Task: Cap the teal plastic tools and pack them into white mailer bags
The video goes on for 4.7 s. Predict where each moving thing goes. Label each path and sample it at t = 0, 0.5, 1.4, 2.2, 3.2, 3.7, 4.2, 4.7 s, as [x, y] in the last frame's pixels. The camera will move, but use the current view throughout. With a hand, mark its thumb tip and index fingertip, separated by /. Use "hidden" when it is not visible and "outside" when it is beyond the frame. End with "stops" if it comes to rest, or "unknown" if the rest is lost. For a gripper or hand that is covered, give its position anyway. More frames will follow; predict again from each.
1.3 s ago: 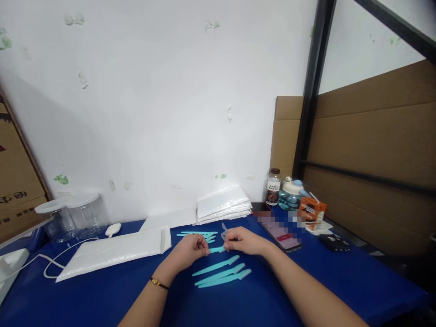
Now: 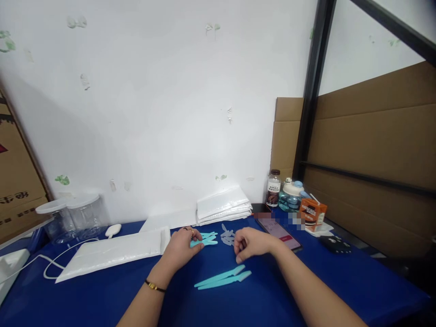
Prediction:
teal plastic tool: [225, 281] [225, 281] [225, 281] [201, 236] hidden hidden hidden hidden
teal plastic tool: [220, 277] [215, 243] [192, 237] hidden hidden hidden hidden hidden
teal plastic tool: hidden hidden hidden hidden [200, 236] [204, 237] [205, 239] [208, 276]
clear plastic cap: hidden hidden hidden hidden [226, 244] [228, 234] [226, 235] [225, 265]
left hand: [202, 245]/[201, 242] [208, 251]/[205, 251] [187, 236]/[184, 241] [201, 241]/[198, 252] [200, 235]/[198, 246] [201, 236]/[199, 247] [203, 238]/[201, 249] [208, 270]/[206, 270]
right hand: [238, 263]/[237, 256] [235, 250]/[236, 247] [235, 239]/[236, 238] [239, 237]/[240, 237] [236, 249]/[225, 249] [230, 237]/[229, 238] [227, 235]/[226, 238] [229, 265]/[228, 264]

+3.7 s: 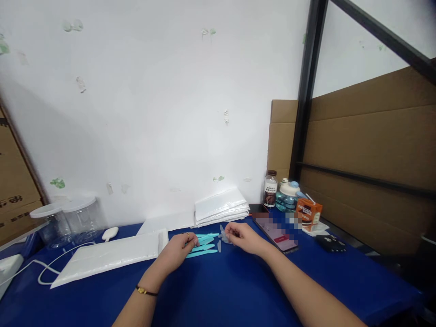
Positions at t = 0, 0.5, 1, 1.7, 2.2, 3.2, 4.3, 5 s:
teal plastic tool: [202, 238] [202, 240] [205, 278] [209, 282] stops
teal plastic tool: [201, 253] [201, 253] [201, 253] [202, 256] [205, 258] [208, 266] stops
teal plastic tool: hidden hidden hidden hidden hidden [198, 247] [200, 239] [202, 239]
clear plastic cap: [225, 235] [223, 236] [222, 266] [229, 274] stops
clear plastic cap: hidden hidden hidden [222, 251] [219, 254] [225, 264] stops
left hand: [198, 238]/[196, 249] [200, 240]/[198, 250] [206, 271]/[203, 271] [194, 257]/[195, 257] [202, 260]/[201, 260] [192, 249]/[194, 244] [196, 242]/[196, 241] [198, 241]/[199, 240]
right hand: [228, 238]/[226, 239] [224, 236]/[223, 239] [226, 265]/[226, 265] [227, 254]/[229, 252] [223, 258]/[225, 256] [238, 234]/[236, 236] [225, 231]/[223, 232] [224, 229]/[224, 233]

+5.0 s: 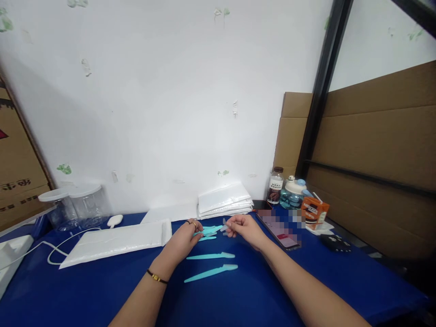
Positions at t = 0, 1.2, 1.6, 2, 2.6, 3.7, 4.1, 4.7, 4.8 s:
teal plastic tool: [206, 232] [212, 255] stops
teal plastic tool: hidden [201, 237] [202, 234] [204, 229] [212, 240] [211, 253] stops
teal plastic tool: hidden hidden hidden hidden hidden [198, 232] [209, 242] [210, 248] [210, 248]
clear plastic cap: [223, 228] [227, 248] [227, 248] [227, 248] [227, 248] hidden hidden hidden hidden
clear plastic cap: hidden hidden hidden [224, 225] [223, 237] [227, 248] stops
left hand: [201, 233]/[202, 232] [196, 239]/[196, 237] [197, 234]/[198, 238] [200, 229]/[200, 235] [209, 240]/[207, 247] [194, 233]/[199, 230] [206, 244]/[204, 245] [205, 238]/[203, 235] [197, 235]/[197, 234]
right hand: [228, 223]/[227, 226] [231, 233]/[230, 236] [230, 225]/[228, 228] [227, 228]/[227, 225] [228, 239]/[226, 235] [230, 241]/[228, 242] [231, 243]/[230, 244] [232, 231]/[229, 231] [236, 229]/[231, 228]

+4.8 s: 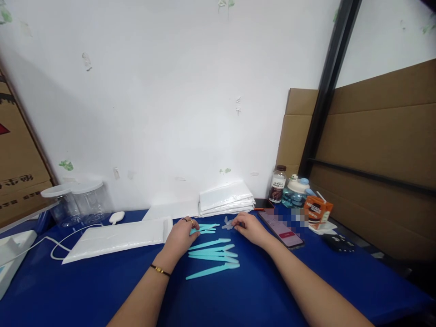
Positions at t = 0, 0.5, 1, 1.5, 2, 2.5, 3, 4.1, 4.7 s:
teal plastic tool: [200, 231] [206, 239] [210, 240] [211, 239] [211, 241] [212, 245] stops
teal plastic tool: hidden hidden hidden hidden hidden [200, 229] [201, 231] [210, 238] [210, 242]
clear plastic cap: hidden [229, 233] [229, 238] [228, 237] [226, 240] [228, 242] [228, 242] hidden hidden
clear plastic cap: hidden hidden hidden hidden hidden [227, 225] [226, 233] [222, 237] [223, 238]
left hand: [199, 233]/[199, 231] [203, 240]/[202, 241] [208, 241]/[207, 243] [209, 240]/[207, 242] [210, 246]/[208, 244] [199, 233]/[201, 227] [198, 233]/[201, 230] [211, 235]/[210, 241] [196, 232]/[196, 231]
right hand: [237, 227]/[232, 226] [236, 237]/[233, 236] [236, 240]/[233, 240] [232, 240]/[233, 240] [231, 242]/[230, 241] [232, 228]/[226, 223] [233, 234]/[232, 234] [227, 237]/[225, 239] [236, 224]/[231, 224]

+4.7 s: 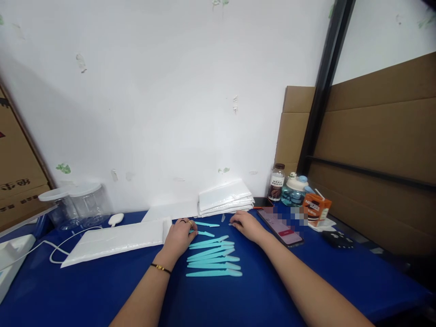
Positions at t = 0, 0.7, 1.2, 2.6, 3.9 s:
teal plastic tool: [202, 224] [208, 227] [208, 227] [209, 239] [209, 239]
clear plastic cap: hidden [227, 219] [226, 217] [222, 236] hidden
left hand: [196, 232]/[196, 232] [207, 229]/[207, 230] [207, 229]/[207, 230] [197, 233]/[198, 233] [199, 231]/[201, 235]
right hand: [236, 224]/[231, 224] [231, 216]/[235, 213] [229, 216]/[234, 216] [234, 226]/[227, 228] [228, 230]/[223, 225]

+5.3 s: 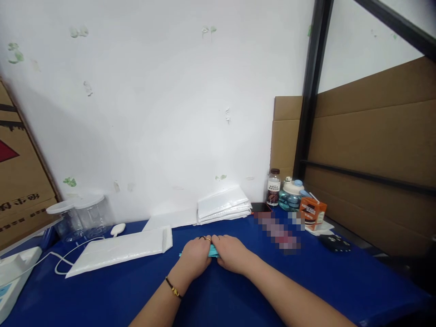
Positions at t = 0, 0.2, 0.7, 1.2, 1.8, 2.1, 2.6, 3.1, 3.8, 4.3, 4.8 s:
white bubble mailer bag: [121, 250] [121, 250] [122, 251] [171, 246] [180, 250] [195, 243] [193, 234] [193, 237] [197, 246] [208, 204] [220, 197]
bunch of teal plastic tools: [212, 251] [211, 248] [213, 237] [217, 229] [215, 239] [220, 232] hidden hidden hidden hidden hidden
left hand: [206, 256]/[210, 249] [206, 254]/[212, 236] [142, 267]/[156, 222] [184, 255]/[193, 233] [198, 257]/[204, 238] [211, 247]/[213, 225] [200, 227]/[200, 202] [188, 218]/[170, 190] [189, 222]/[194, 222] [186, 209]/[180, 203] [179, 229]/[174, 216]
right hand: [220, 255]/[213, 246] [221, 251]/[215, 242] [233, 242]/[225, 237] [236, 227]/[230, 224] [224, 234]/[221, 232] [220, 222]/[213, 220] [209, 196]/[186, 201] [209, 205]/[202, 182] [199, 227]/[201, 226] [230, 182]/[232, 187] [236, 189]/[241, 182]

